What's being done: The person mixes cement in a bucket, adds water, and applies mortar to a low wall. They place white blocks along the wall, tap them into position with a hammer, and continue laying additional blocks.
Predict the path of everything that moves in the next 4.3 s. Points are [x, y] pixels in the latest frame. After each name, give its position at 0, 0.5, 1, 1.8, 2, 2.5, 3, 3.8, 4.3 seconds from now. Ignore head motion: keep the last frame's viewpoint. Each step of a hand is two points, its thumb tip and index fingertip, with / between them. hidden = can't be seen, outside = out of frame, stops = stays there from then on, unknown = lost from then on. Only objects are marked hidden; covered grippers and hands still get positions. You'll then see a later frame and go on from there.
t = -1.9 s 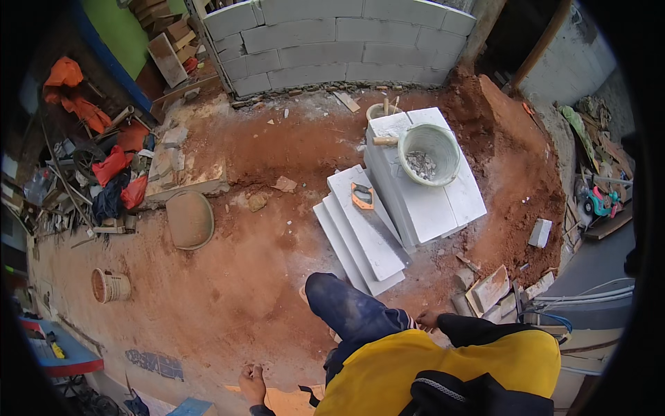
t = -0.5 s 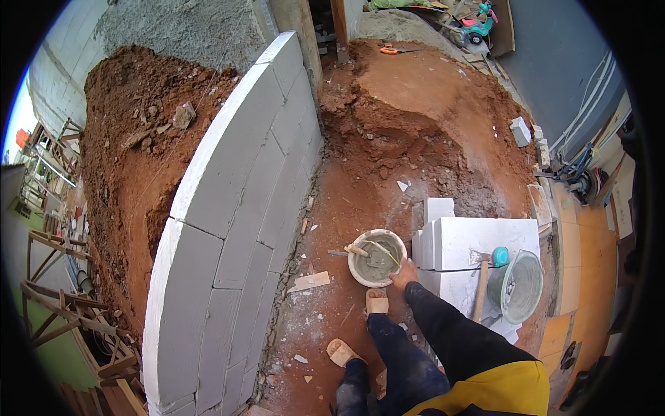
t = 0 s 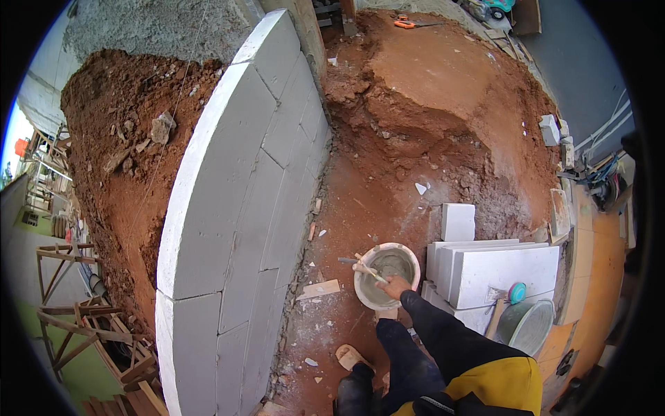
white mortar bucket with yellow handle: [387, 277] [403, 299] [356, 84] [352, 31] [365, 42] [434, 50] [481, 118] outside outside
trowel with wooden handle: [366, 270] [347, 313] [348, 149] [364, 109] [377, 78] [404, 141] [455, 135] outside outside
left hand: [317, 408]/[298, 400] [271, 300]/[311, 238] [338, 110]/[336, 99] [291, 64]/[284, 58] [295, 72]/[287, 64] [341, 53]/[332, 45] [411, 45]/[400, 34] outside outside
right hand: [373, 284]/[383, 282] [401, 246]/[389, 231] [406, 80]/[416, 92] [387, 130]/[376, 119] [388, 110]/[380, 96] [413, 163]/[419, 165] [445, 157]/[457, 154] outside outside

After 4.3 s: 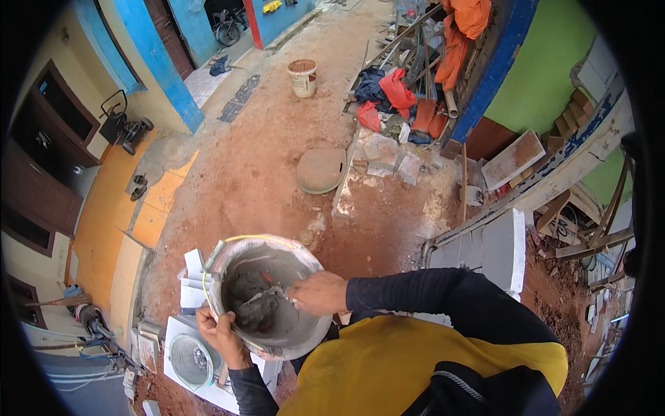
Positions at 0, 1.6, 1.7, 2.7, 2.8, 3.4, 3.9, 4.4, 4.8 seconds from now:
white mortar bucket with yellow handle: [269, 297] [231, 52] [232, 48] [284, 13] [294, 9] outside [395, 6] [403, 10] [404, 10]
trowel with wooden handle: [283, 294] [240, 60] [239, 61] [289, 20] [297, 15] [346, 2] [394, 7] [400, 10] [400, 10]
left hand: [228, 316]/[217, 318] [215, 53]/[213, 52] [218, 48]/[216, 47] [274, 10]/[273, 9] [284, 7]/[284, 6] outside [398, 9]/[399, 10] [406, 11]/[407, 12] [392, 8]/[393, 10]
right hand: [300, 304]/[298, 295] [241, 64]/[242, 64] [242, 62]/[243, 62] [303, 11]/[307, 14] [315, 14]/[316, 21] [356, 8]/[353, 13] [401, 5]/[402, 14] [408, 17]/[413, 22] [413, 15]/[416, 18]

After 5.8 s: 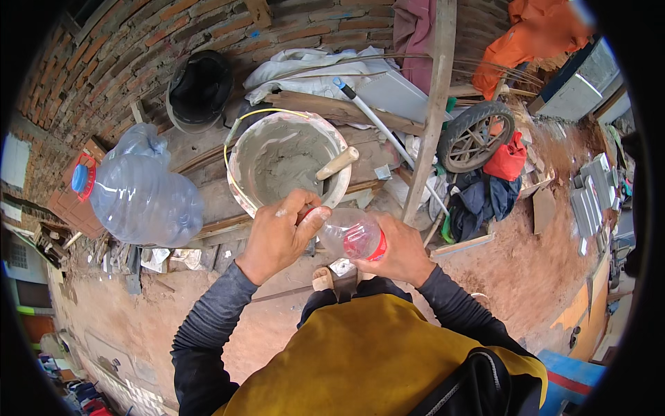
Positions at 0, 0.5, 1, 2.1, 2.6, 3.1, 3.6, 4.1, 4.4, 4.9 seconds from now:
clear water bottle with red label: [355, 236] [361, 226] [365, 194] [361, 209] [498, 294] hidden hidden [447, 241] [389, 263] [403, 202]
red bottle cap: [310, 216] [229, 227] [210, 252] [218, 249] [225, 247] [229, 252] [231, 253] [236, 256] [364, 241] [301, 238]
left hand: [324, 222]/[317, 205] [251, 223]/[254, 221] [234, 251]/[233, 248] [229, 255]/[228, 249] [239, 249]/[236, 242] [243, 248]/[239, 241] [241, 246]/[236, 240] [244, 273]/[228, 237] [360, 287]/[344, 247] [312, 265]/[293, 245]
right hand: [358, 263]/[368, 217] [366, 255]/[382, 211] [380, 222]/[395, 178] [356, 247]/[369, 168] [423, 196]/[494, 162] unknown

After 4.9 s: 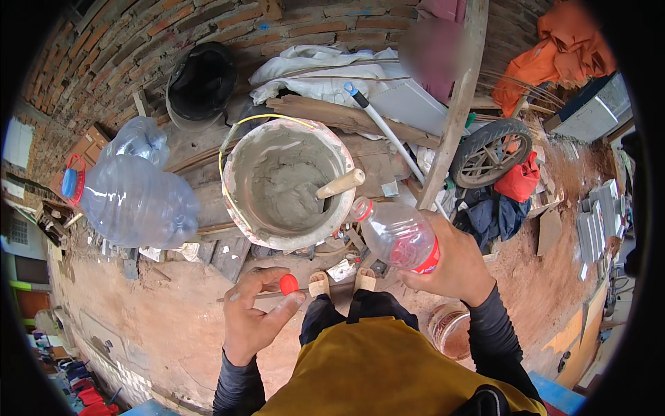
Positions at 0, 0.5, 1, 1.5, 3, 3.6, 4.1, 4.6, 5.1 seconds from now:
white mortar bucket with yellow handle: [289, 184] [289, 184] [289, 184] [289, 184] [289, 184] [289, 184] [289, 184] [276, 195] [247, 193]
trowel with wooden handle: [328, 190] [328, 190] [328, 190] [328, 190] [328, 190] [328, 190] [328, 190] [328, 190] [298, 198]
clear water bottle with red label: [407, 241] [380, 189] [361, 188] [352, 186] [363, 307] [376, 308] [433, 154] [349, 146] [349, 146]
red bottle cap: [288, 284] [248, 292] [238, 287] [235, 286] [289, 286] [307, 290] [476, 102] [337, 122] [337, 122]
left hand: [301, 297]/[284, 274] [259, 301]/[248, 285] [255, 298]/[241, 280] [252, 297]/[241, 278] [298, 304]/[307, 267] [305, 321]/[328, 276] [217, 178]/[207, 177] [231, 206]/[226, 181] [213, 192]/[209, 172]
right hand: [405, 275]/[419, 218] [401, 219]/[419, 167] [392, 219]/[413, 167] [392, 215]/[405, 156] [370, 341]/[343, 287] [389, 334]/[346, 300] [411, 161]/[441, 133] [374, 168]/[390, 154] [322, 201]/[350, 179]

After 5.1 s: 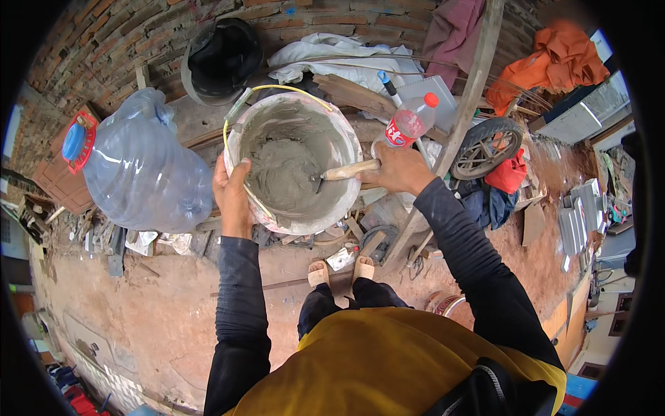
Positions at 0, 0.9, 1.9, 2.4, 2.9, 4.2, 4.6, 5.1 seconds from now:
white mortar bucket with yellow handle: [293, 163] [295, 172] [316, 178] [324, 188] [308, 190] [330, 181] [330, 181] [339, 185]
trowel with wooden handle: [336, 174] [334, 186] [353, 179] [365, 196] [324, 217] [315, 198] [353, 189] [371, 187]
left hand: [247, 163]/[241, 143] [245, 168]/[244, 153] [275, 163]/[271, 141] [284, 175]/[282, 151] [252, 188]/[253, 172] [281, 140]/[288, 129] [285, 143]/[292, 133] [298, 147]/[301, 136]
right hand: [358, 177]/[380, 158] [362, 214]/[347, 190] [388, 197]/[372, 180] [373, 219]/[382, 213] [324, 213]/[324, 225] [329, 222]/[329, 218] [370, 199]/[366, 190] [386, 210]/[387, 203]

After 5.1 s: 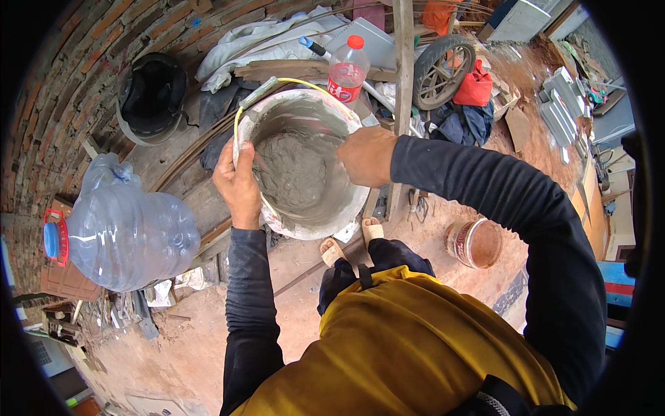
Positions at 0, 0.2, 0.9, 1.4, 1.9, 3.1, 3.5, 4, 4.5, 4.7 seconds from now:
white mortar bucket with yellow handle: [301, 163] [303, 169] [327, 183] [453, 247] [533, 287] [588, 215] [594, 177] [595, 136] [585, 101] [577, 85]
trowel with wooden handle: [335, 152] [342, 195] [350, 180] [457, 240] [531, 292] [580, 233] [593, 190] [595, 138] [585, 108] [579, 94]
left hand: [246, 145]/[247, 132] [249, 149]/[248, 136] [281, 187]/[278, 152] [432, 243]/[439, 205] [534, 272]/[542, 252] [588, 209]/[587, 199] [594, 167]/[592, 157] [593, 128]/[592, 121] [583, 94]/[580, 87] [574, 77]/[571, 71]
right hand: [361, 168]/[360, 161] [340, 198]/[349, 204] [377, 211]/[361, 189] [460, 263]/[458, 248] [522, 313]/[529, 297] [583, 236]/[576, 236] [596, 197]/[594, 189] [596, 147]/[595, 143] [588, 112]/[584, 110] [583, 101]/[579, 94]

